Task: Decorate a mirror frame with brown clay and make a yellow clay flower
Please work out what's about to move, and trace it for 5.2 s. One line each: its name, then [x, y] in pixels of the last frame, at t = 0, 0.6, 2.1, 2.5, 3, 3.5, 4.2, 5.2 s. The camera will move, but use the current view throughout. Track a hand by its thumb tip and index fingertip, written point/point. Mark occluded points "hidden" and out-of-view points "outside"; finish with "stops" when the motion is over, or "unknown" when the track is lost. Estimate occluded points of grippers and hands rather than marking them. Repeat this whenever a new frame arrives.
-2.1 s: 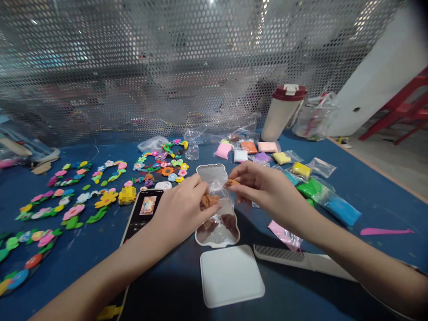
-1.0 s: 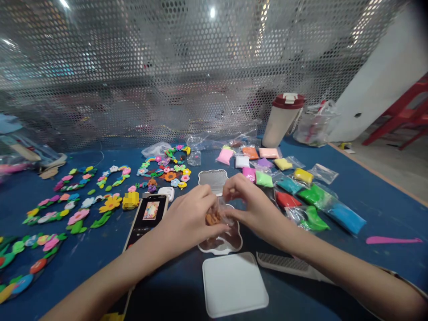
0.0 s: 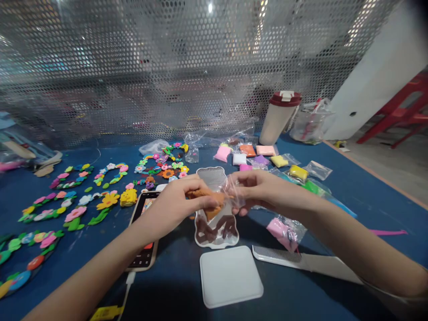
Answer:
clear bag of brown clay: [218, 201] [218, 188] [215, 196] [216, 206] [214, 207] [213, 212] [216, 207] [230, 196]
lump of brown clay: hidden hidden [181, 188] [188, 191] [190, 195] [190, 195] [190, 195] [196, 194]
left hand: [218, 201]/[211, 209] [215, 192]/[212, 198] [217, 190]/[217, 185] [215, 190]/[215, 197] [217, 196]/[215, 202] [211, 193]/[210, 205] [217, 190]/[222, 189] [213, 193]/[213, 195]
right hand: [228, 198]/[227, 197] [235, 179]/[233, 180] [228, 180]/[229, 178] [224, 182]/[225, 177] [217, 195]/[221, 201] [216, 201]/[216, 213] [221, 188]/[224, 193] [231, 176]/[234, 184]

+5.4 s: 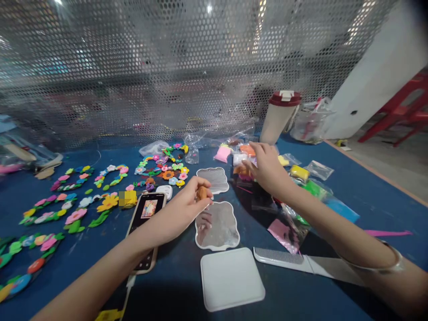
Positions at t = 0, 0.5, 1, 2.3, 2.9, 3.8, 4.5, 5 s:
clear bag of brown clay: [241, 168] [232, 176] stops
lump of brown clay: [202, 193] [207, 205] [211, 215] [217, 202] [202, 185] [219, 200] [194, 184] hidden
small piece of brown clay: hidden hidden hidden hidden hidden hidden [227, 183] [227, 192]
left hand: [211, 199]/[213, 188] [229, 217]/[204, 193] [230, 228]/[214, 196] [215, 201]/[220, 174] [199, 180]/[208, 167] [223, 218]/[222, 192] [195, 183]/[200, 188] [202, 220]/[211, 215]
right hand: [242, 161]/[241, 151] [219, 193]/[233, 210] [209, 210]/[214, 218] [226, 192]/[214, 187] [239, 168]/[211, 170] [217, 202]/[216, 202] [227, 180]/[220, 182] [224, 183]/[224, 197]

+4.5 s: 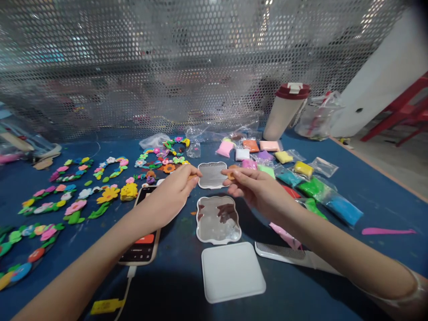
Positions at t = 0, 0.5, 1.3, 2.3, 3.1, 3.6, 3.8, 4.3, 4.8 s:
small piece of brown clay: [231, 177] [232, 186] [235, 189] [225, 224] [199, 226] [199, 224] [200, 226] [205, 227] [206, 228]
white scalloped mirror: [218, 219] [218, 219] [221, 210] [217, 219] [217, 213] [218, 214] stops
left hand: [198, 176]/[203, 181] [204, 214]/[213, 210] [233, 243]/[219, 223] [202, 207]/[210, 192] [201, 212]/[192, 226] [201, 214]/[193, 230] [203, 219]/[193, 230] [211, 238]/[205, 230] [210, 233]/[204, 231]
right hand: [232, 173]/[223, 175] [228, 177]/[228, 191] [232, 179]/[235, 196] [228, 225]/[221, 224] [213, 250]/[200, 229] [214, 248]/[200, 229] [217, 247]/[202, 228] [220, 253]/[206, 229] [226, 258]/[209, 231]

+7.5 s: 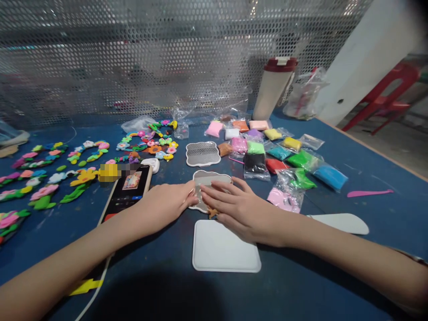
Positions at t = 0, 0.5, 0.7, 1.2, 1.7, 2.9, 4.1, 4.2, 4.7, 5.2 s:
small piece of brown clay: [213, 212] [207, 209] [212, 199] [225, 188] [244, 198] hidden hidden hidden hidden hidden
white scalloped mirror: [211, 190] [210, 189] [211, 191] [211, 191] [213, 190] [221, 190] stops
left hand: [197, 197]/[190, 199] [197, 197]/[189, 201] [197, 198]/[189, 201] [197, 197]/[190, 200] [198, 197]/[191, 202] [244, 192]/[240, 196] [236, 187]/[252, 191] [236, 187]/[250, 192] [235, 191]/[247, 199] [241, 191]/[239, 195]
right hand: [216, 215]/[198, 198] [211, 204]/[209, 208] [217, 206]/[215, 211] [231, 194]/[229, 196] [238, 181]/[242, 194] [243, 184]/[239, 194] [249, 181]/[252, 205] [249, 182]/[253, 206] [244, 188]/[257, 213] [246, 187]/[250, 206]

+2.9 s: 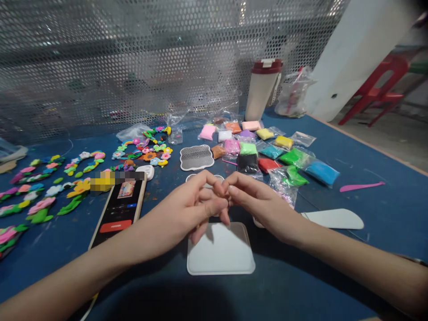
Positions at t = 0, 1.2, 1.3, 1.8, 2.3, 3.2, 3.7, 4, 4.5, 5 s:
lump of brown clay: hidden [191, 213] [190, 213] [190, 212] hidden hidden [216, 192] [217, 195] [222, 205] [192, 204]
small piece of brown clay: hidden hidden hidden hidden hidden hidden hidden hidden [231, 200] [242, 172]
left hand: [227, 195]/[225, 199] [220, 191]/[235, 194] [220, 191]/[234, 195] [220, 194]/[231, 202] [225, 194]/[224, 198] [229, 201]/[219, 201] [227, 192]/[221, 190] [223, 186]/[225, 189] [231, 196]/[225, 207] [214, 177]/[225, 184]
right hand: [227, 188]/[224, 197] [233, 185]/[236, 207] [232, 185]/[237, 208] [228, 192]/[241, 215] [230, 190]/[233, 209] [235, 196]/[231, 206] [238, 194]/[232, 197] [234, 199]/[229, 190] [227, 205]/[227, 195] [241, 175]/[237, 168]

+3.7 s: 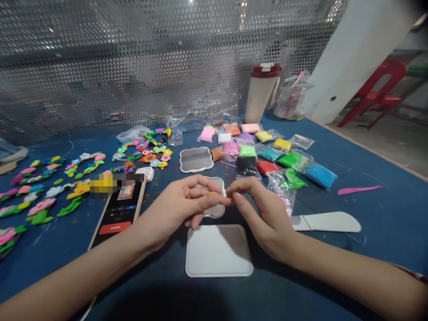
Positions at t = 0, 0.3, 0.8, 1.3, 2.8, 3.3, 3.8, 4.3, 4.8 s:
lump of brown clay: [214, 193] [215, 196] [220, 207] [191, 206] hidden hidden hidden hidden hidden
small piece of brown clay: hidden hidden [229, 202] [240, 174] [233, 196] [229, 196] [223, 200] hidden hidden
left hand: [225, 194]/[220, 192] [221, 188]/[223, 191] [229, 197]/[223, 209] [213, 179]/[223, 186] [225, 198]/[224, 210] [225, 202]/[225, 209] [225, 202]/[228, 203] [216, 211]/[227, 210] [225, 196]/[226, 200]
right hand: [236, 196]/[230, 199] [232, 201]/[227, 192] [225, 207]/[225, 197] [239, 177]/[235, 171] [229, 201]/[226, 201] [226, 200]/[223, 199] [231, 203]/[220, 205] [229, 206]/[221, 205] [243, 194]/[227, 194]

